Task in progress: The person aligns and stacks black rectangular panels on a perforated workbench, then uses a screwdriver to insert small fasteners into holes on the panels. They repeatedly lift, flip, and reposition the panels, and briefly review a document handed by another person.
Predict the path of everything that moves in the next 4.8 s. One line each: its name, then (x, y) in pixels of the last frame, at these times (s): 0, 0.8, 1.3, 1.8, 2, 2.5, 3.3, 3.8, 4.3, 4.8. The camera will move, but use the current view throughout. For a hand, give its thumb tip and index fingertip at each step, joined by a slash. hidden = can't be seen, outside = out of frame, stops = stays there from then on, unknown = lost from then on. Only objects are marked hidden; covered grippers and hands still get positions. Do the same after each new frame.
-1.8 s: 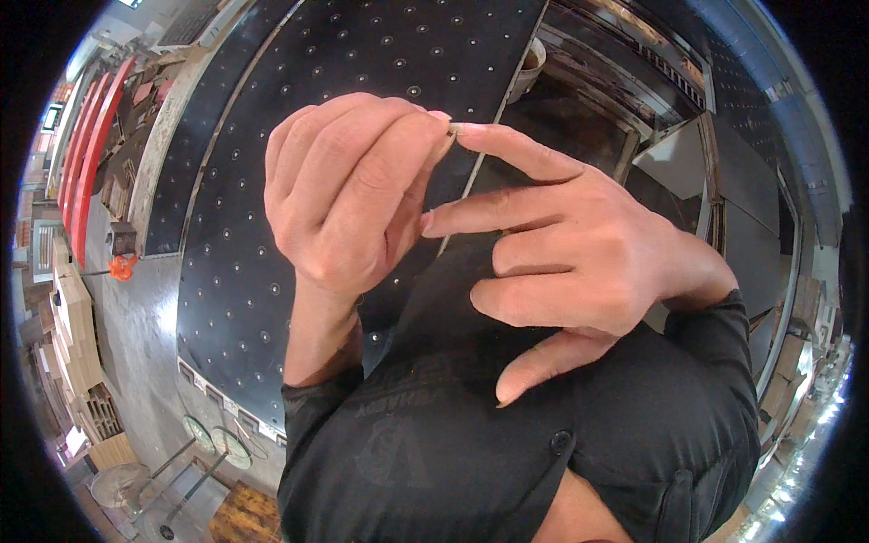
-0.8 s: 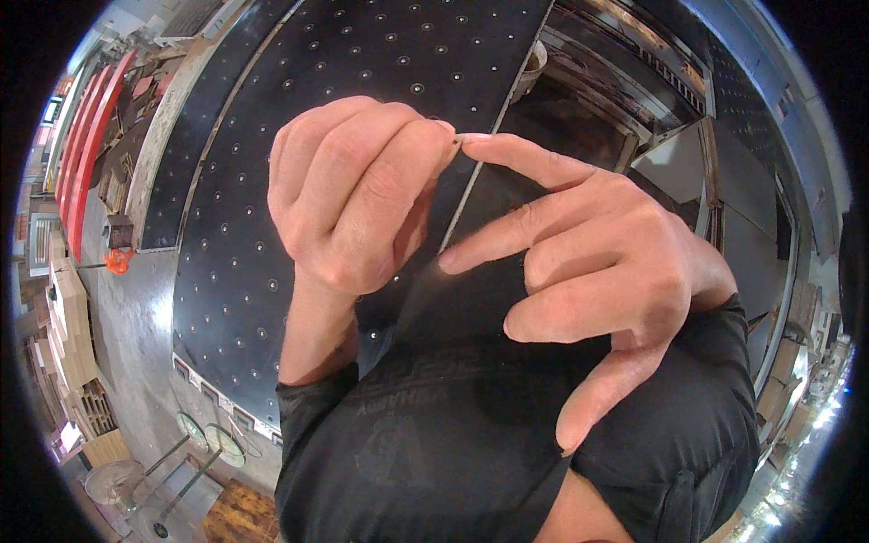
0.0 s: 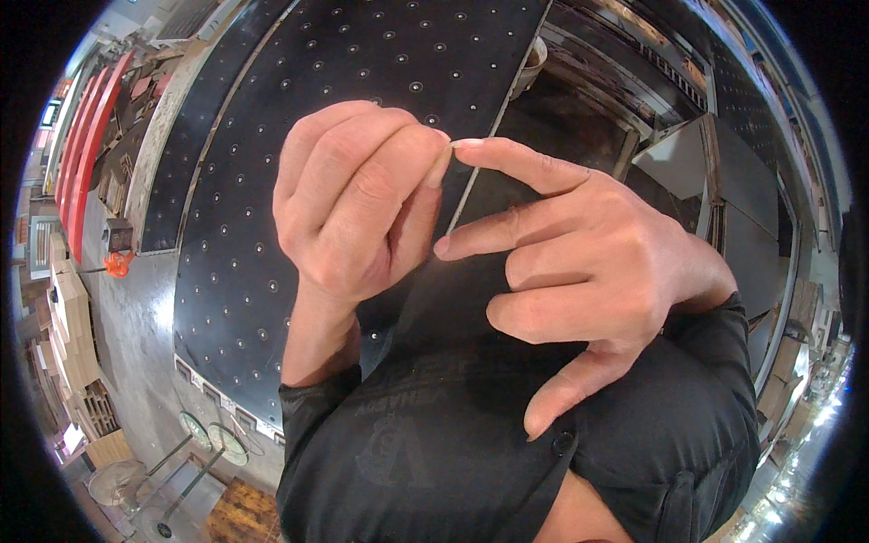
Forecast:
left hand: (432, 146)/(432, 132) (431, 144)/(426, 127) (433, 149)/(430, 133) (428, 142)/(428, 125) (429, 141)/(426, 124) (428, 141)/(424, 124) (466, 141)/(465, 116) (463, 74)/(462, 69) (383, 232)/(379, 216) (389, 401)/(381, 386)
right hand: (530, 424)/(531, 310) (484, 355)/(502, 273) (503, 394)/(512, 297) (489, 376)/(504, 284) (480, 367)/(498, 279) (475, 366)/(490, 278) (504, 301)/(504, 235) (543, 222)/(523, 168) (520, 224)/(462, 189) (496, 341)/(434, 337)

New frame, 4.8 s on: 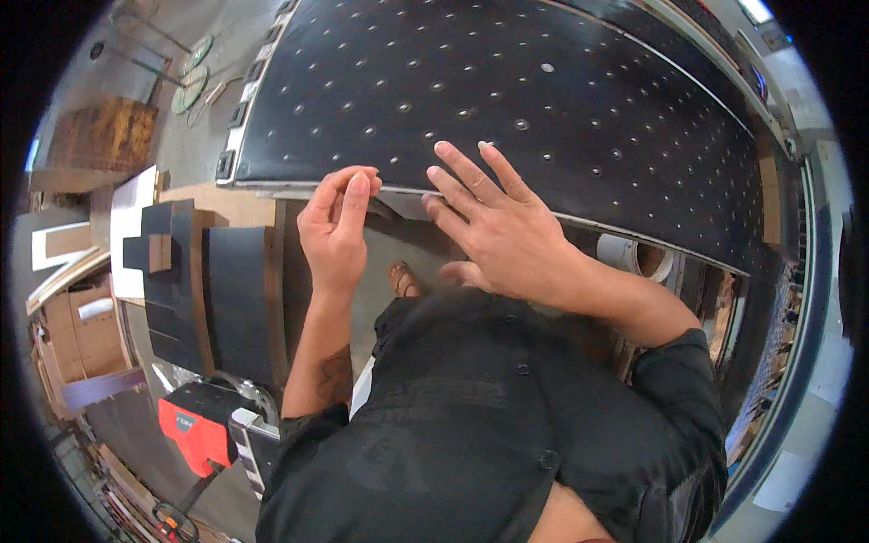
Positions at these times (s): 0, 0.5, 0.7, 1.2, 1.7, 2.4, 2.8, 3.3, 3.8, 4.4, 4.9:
left hand: (359, 176)/(370, 167) (291, 250)/(311, 224) (291, 256)/(302, 233) (364, 244)/(375, 226) (429, 241)/(441, 223) (384, 268)/(375, 276) (380, 236)/(369, 245) (388, 262)/(383, 272) outside/(406, 4) outside unknown
right hand: (446, 269)/(437, 204) (313, 388)/(337, 348) (312, 389)/(341, 347) (396, 397)/(433, 344) (456, 380)/(491, 326) (427, 175)/(440, 128) (445, 164)/(464, 124) (541, 170)/(561, 142) (624, 174)/(643, 158) (618, 174)/(635, 160) (641, 191)/(642, 180)

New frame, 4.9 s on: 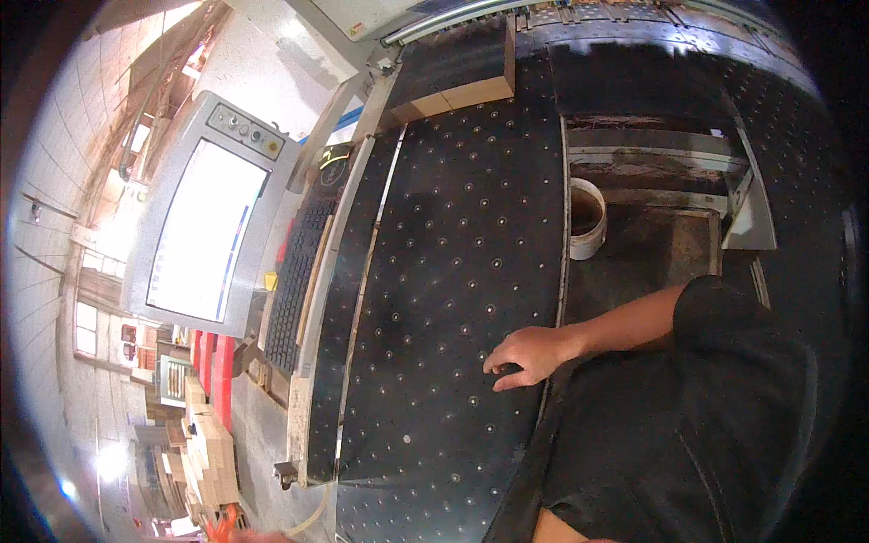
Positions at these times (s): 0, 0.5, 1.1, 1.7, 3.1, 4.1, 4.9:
orange air blow gun with metal nozzle: (223, 524) (322, 341) (498, 341) (400, 426) (334, 463) (394, 494) (437, 416)
left hand: (231, 523)/(216, 521) (337, 334)/(324, 344) (496, 357)/(472, 359) (416, 429)/(402, 414) (353, 469)/(321, 478) (391, 494)/(395, 493) (402, 436)/(397, 449)
right hand: (501, 389)/(492, 370) (560, 312)/(539, 291) (579, 219)/(552, 194) (521, 204)/(532, 223) (523, 316)/(518, 310) (541, 303)/(535, 284) (544, 306)/(540, 284)

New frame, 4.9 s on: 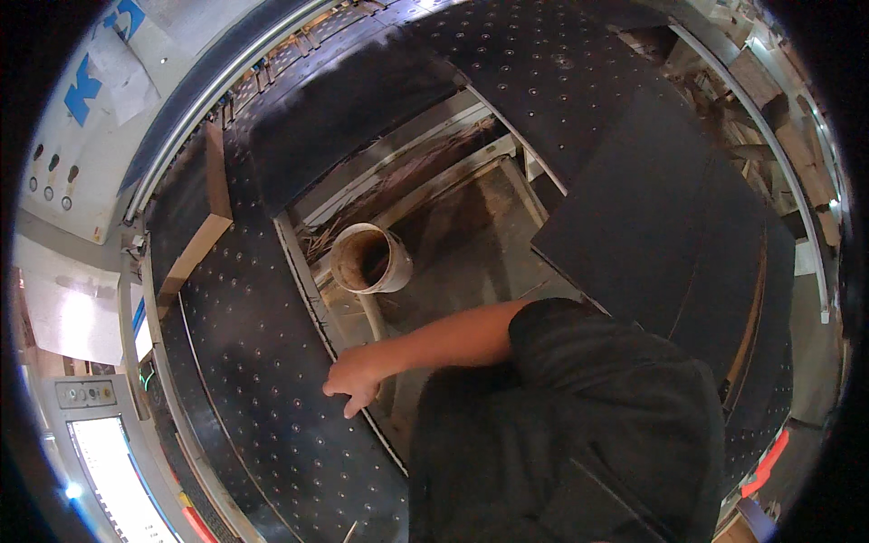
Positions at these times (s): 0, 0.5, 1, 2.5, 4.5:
orange air blow gun with metal nozzle: (350, 533) outside outside outside outside
left hand: outside outside (329, 540)/outside outside (464, 467)/(468, 466)
right hand: (353, 416)/(342, 393) (346, 385)/(338, 366) (321, 368)/(312, 364) (284, 427)/(291, 421) outside

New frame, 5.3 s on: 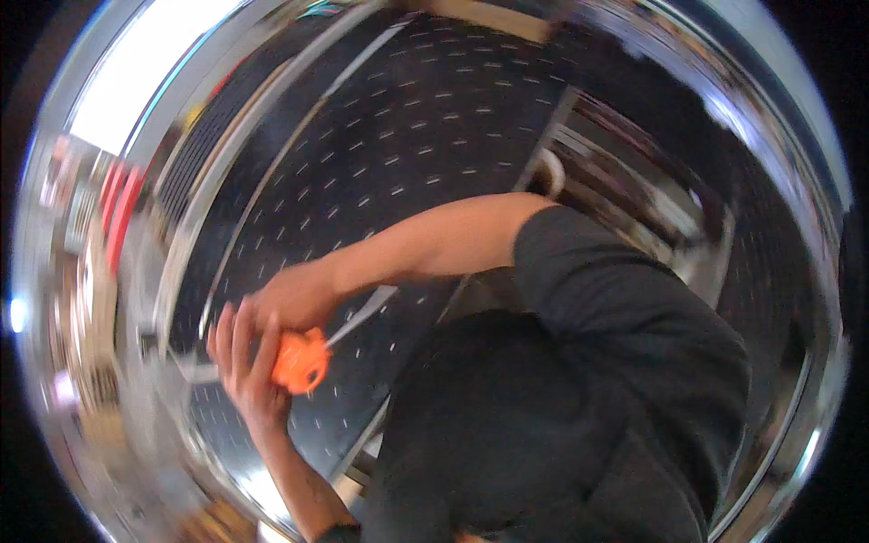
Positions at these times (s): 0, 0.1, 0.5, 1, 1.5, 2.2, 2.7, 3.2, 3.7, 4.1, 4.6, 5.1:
orange air blow gun with metal nozzle: (299, 361) (273, 355) (230, 348) (238, 237) (288, 323) (168, 355) (147, 369) stops
left hand: (286, 349)/(274, 318) (286, 341)/(264, 305) (210, 384)/(249, 318) (245, 242)/(227, 260) (296, 333)/(293, 329) (179, 341)/(172, 337) (145, 360)/(143, 358) (152, 358)/(154, 369) (255, 312)/(259, 299) (355, 215)/(360, 202) (383, 97)/(402, 90) (569, 5)/outside
right hand: (290, 352)/(252, 349) (282, 321)/(237, 288) (359, 240)/(333, 200) (366, 235)/(336, 218) (280, 172)/(289, 147) (442, 196)/(437, 198) (447, 239)/(444, 217) (448, 258)/(451, 229) (681, 52)/(565, 17) (706, 47)/outside (695, 11)/outside outside

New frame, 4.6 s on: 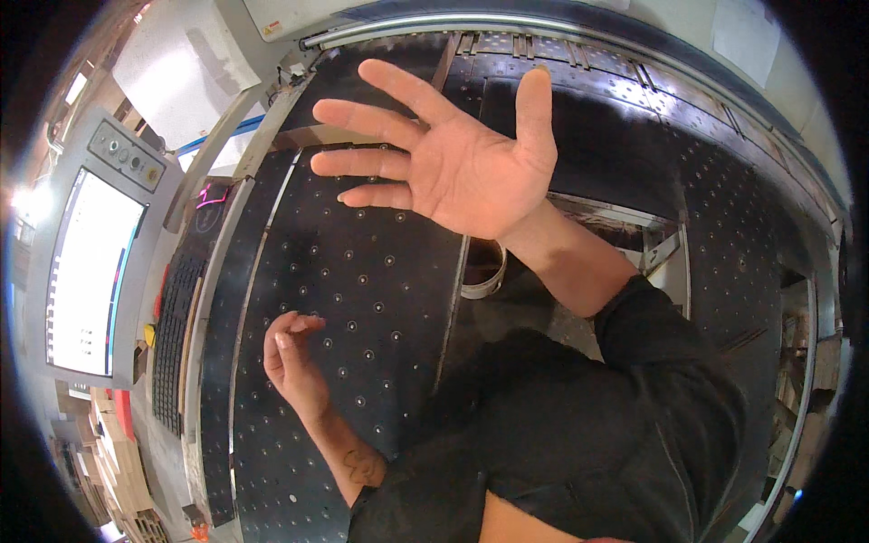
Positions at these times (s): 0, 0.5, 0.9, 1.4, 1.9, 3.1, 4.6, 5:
stack of black rectangular panels: (411, 61) (411, 61) (411, 61) (411, 61) (411, 61) (389, 112) (344, 277) (294, 408)
left hand: (279, 333)/(293, 313) (406, 137)/(395, 107) (459, 75)/(459, 54) (449, 72)/(445, 56) (447, 82)/(444, 67) (392, 192)/(364, 191) (333, 380)/(325, 417) (307, 435)/(310, 471)
right hand: (551, 72)/(363, 67) (500, 38)/(367, 38) (526, 22)/(428, 7) (542, 15)/(423, 3) (544, 71)/(411, 23) (459, 47)/(457, 53) (434, 182)/(419, 183) (392, 265)/(371, 245)

